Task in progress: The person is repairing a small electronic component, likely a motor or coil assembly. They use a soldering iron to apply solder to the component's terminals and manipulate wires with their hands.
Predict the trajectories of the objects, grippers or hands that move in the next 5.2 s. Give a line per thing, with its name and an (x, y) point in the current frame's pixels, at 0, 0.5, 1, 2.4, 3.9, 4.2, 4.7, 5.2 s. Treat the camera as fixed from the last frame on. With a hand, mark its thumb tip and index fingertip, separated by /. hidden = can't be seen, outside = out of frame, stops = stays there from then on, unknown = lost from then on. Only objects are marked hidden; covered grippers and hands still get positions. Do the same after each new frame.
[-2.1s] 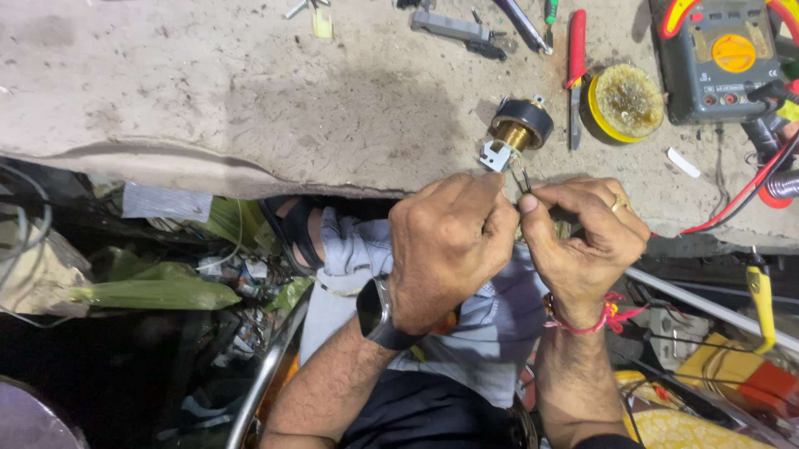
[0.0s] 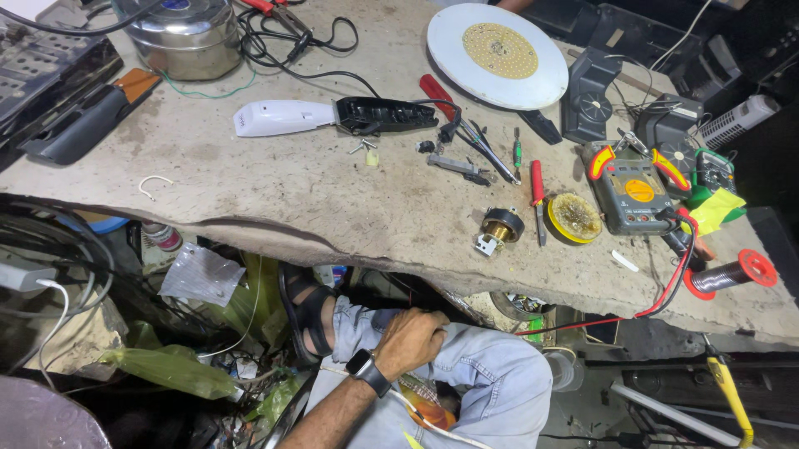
left hand: (442, 332)/(445, 324) (422, 321)/(416, 308) (424, 341)/(421, 323) (428, 276)/(365, 135) (429, 221)/(384, 145) (433, 227)/(382, 148) (490, 365)/(422, 170) (471, 376)/(424, 190)

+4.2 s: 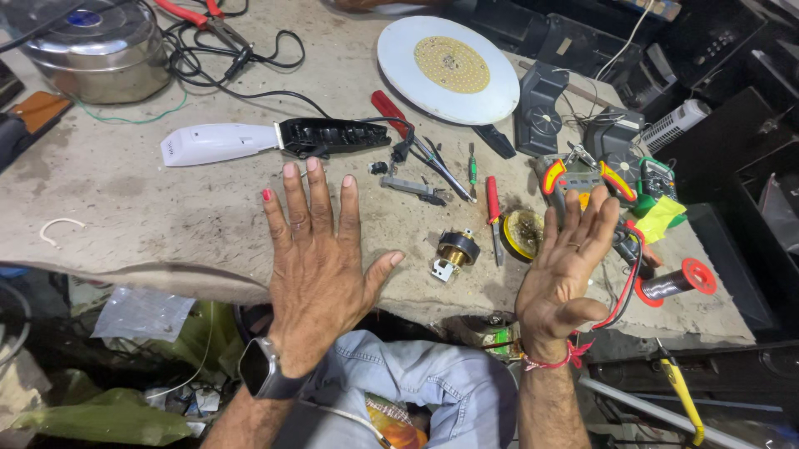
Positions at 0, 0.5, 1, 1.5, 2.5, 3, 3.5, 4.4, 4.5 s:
left hand: (404, 254)/(345, 173) (471, 429)/(388, 218) outside/(390, 261) (335, 224)/(332, 228) (360, 231)/(340, 238) (361, 230)/(341, 239) (388, 236)/(376, 222) (429, 290)/(464, 215) (431, 292)/(465, 208)
right hand: (603, 324)/(617, 204) outside/(744, 271) outside (701, 365)/(602, 307) (641, 293)/(567, 296) (640, 283)/(570, 293) (634, 272)/(567, 286) (613, 264)/(563, 281) (604, 263)/(557, 281)

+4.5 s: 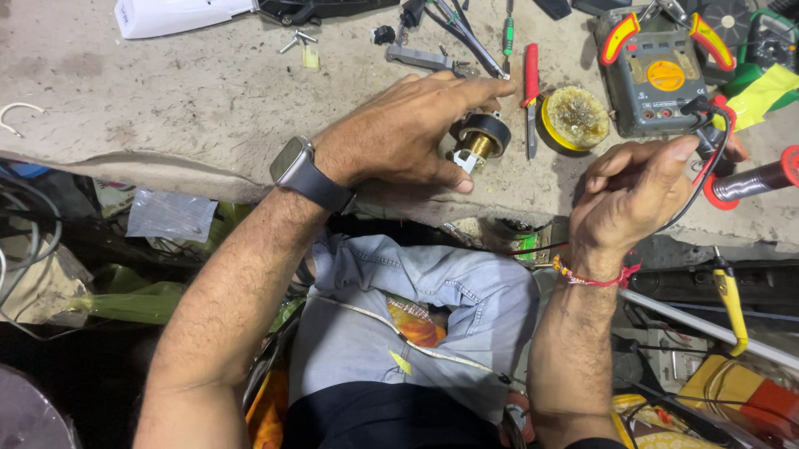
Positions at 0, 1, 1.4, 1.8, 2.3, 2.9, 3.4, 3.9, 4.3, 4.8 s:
copper coil with metal bracket: (476, 147) (487, 147) (500, 143) (499, 139) (486, 135) (492, 133) (519, 143) (473, 113) (450, 143) (463, 132)
black electrical tape roll: (486, 131) (494, 125) (515, 113) (559, 62) (550, 79) stops
yellow soldering iron: (728, 294) (728, 294) (728, 294) (728, 294) (728, 294) (728, 294) (725, 291) (724, 280) (722, 268) (666, 150)
left hand: (459, 189)/(507, 78) (479, 205)/(525, 42) (480, 210)/(529, 42) (487, 206)/(527, 22) (473, 201)/(507, 88) (492, 167)/(499, 89) (523, 144)/(535, 126) (492, 78)/(505, 100) (472, 112)/(487, 112) (478, 167)/(500, 102)
right hand: (693, 151)/(618, 177) (510, 142)/(523, 125) (526, 130)/(543, 112) (555, 90)/(579, 81) (597, 102)/(612, 99) (717, 301)/(673, 281) (765, 321)/(729, 310) outside/(759, 333) (759, 273)/(719, 261) (710, 175)/(665, 166)

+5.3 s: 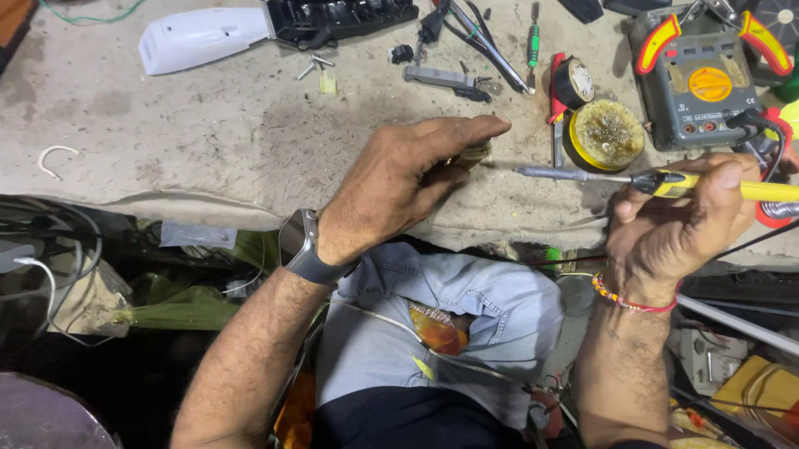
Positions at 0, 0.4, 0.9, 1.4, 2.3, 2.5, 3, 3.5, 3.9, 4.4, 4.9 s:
copper coil with metal bracket: (472, 153) (472, 158) (479, 171) (484, 169) (481, 171) (481, 169) (482, 168) stops
yellow soldering iron: (662, 183) (653, 175) (654, 182) (673, 186) (668, 178) (669, 178) (670, 180) (677, 181) (677, 180) (681, 184) (678, 190)
left hand: (462, 179)/(498, 124) (454, 173)/(501, 119) (457, 173)/(505, 129) (456, 185)/(488, 139) (462, 182)/(483, 142) (462, 181)/(483, 141) (466, 185)/(485, 138) (473, 191)/(488, 133) stops
right hand: (745, 181)/(700, 188) (712, 172)/(683, 185) (710, 171)/(684, 177) (729, 177)/(705, 178) (722, 168)/(699, 172) (721, 171)/(701, 173) (724, 171)/(705, 170) (723, 178)/(706, 179) (722, 178)/(709, 177) (720, 184)/(712, 176) (725, 188)/(718, 176)

